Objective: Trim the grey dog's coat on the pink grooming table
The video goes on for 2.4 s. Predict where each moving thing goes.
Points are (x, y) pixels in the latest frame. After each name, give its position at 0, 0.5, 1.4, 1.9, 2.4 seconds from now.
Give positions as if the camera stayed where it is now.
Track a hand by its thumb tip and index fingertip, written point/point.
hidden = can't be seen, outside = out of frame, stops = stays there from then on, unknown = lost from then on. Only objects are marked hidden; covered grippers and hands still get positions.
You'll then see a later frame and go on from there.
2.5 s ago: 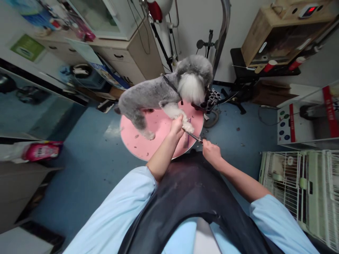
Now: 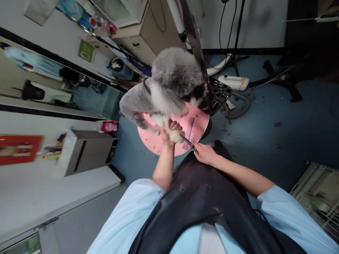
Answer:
right hand: (196, 152)/(192, 146) (193, 155)/(190, 154) (189, 159)/(183, 157) (192, 157)/(188, 157) (184, 159)/(181, 155)

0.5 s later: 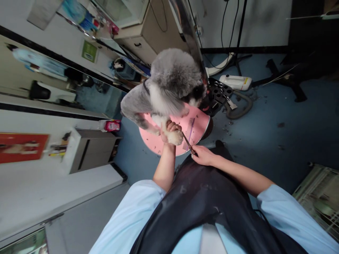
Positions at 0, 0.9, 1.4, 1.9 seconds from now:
right hand: (193, 155)/(190, 154) (189, 160)/(183, 157) (192, 158)/(188, 158) (183, 160)/(181, 155)

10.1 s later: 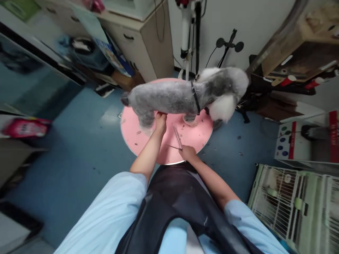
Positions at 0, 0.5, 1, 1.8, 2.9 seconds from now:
metal grooming scissors: (177, 143) (182, 126) (178, 142) (177, 128) (175, 139)
purple grooming comb: hidden (182, 125) (180, 141) stops
left hand: (167, 112)/(165, 110) (163, 113)/(159, 112) (164, 113)/(160, 113) (163, 113)/(162, 111) (162, 115)/(158, 113)
right hand: (181, 152)/(182, 152) (169, 125)/(170, 128) (174, 140)/(169, 145) (173, 132)/(175, 130) (181, 142)/(181, 139)

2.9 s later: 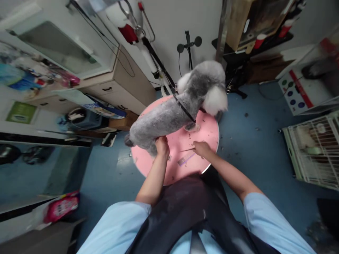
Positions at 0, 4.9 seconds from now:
grey dog: (177, 109) (150, 125)
metal grooming scissors: (189, 150) (191, 130)
purple grooming comb: (188, 157) (192, 130)
left hand: (164, 136)/(161, 136) (146, 137)/(155, 137)
right hand: (195, 149)/(194, 146) (187, 142)/(190, 143)

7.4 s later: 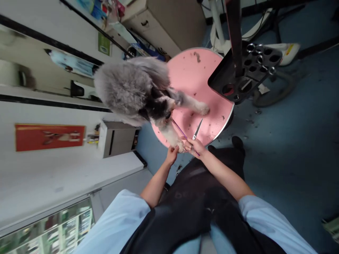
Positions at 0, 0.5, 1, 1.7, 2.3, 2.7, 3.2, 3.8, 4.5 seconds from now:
grey dog: hidden hidden (143, 85) (139, 82) (135, 82) (135, 79) (134, 81) (126, 77) (127, 78)
metal grooming scissors: (197, 131) (205, 134) (181, 134) (173, 139) (173, 141) (174, 141) (175, 139) (172, 136) (175, 138)
purple grooming comb: (181, 131) (193, 133) (195, 126) stops
right hand: (183, 137)/(180, 139) (190, 136)/(189, 141) (180, 152)/(178, 145) (172, 152)/(171, 148) (172, 149)/(170, 146) (172, 148)/(170, 145) (172, 147)/(171, 145) (168, 140)/(164, 140) (177, 147)/(174, 145)

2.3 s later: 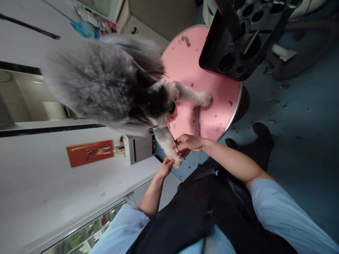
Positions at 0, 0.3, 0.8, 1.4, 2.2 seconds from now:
grey dog: (124, 88) (123, 85) (122, 87) (113, 85) (113, 86)
metal grooming scissors: (175, 143) (176, 143) (176, 141) (170, 138) (176, 139)
right hand: (175, 153)/(173, 150) (175, 151)/(173, 148) (174, 150)/(173, 148) (167, 144)/(162, 145) (181, 149)/(178, 148)

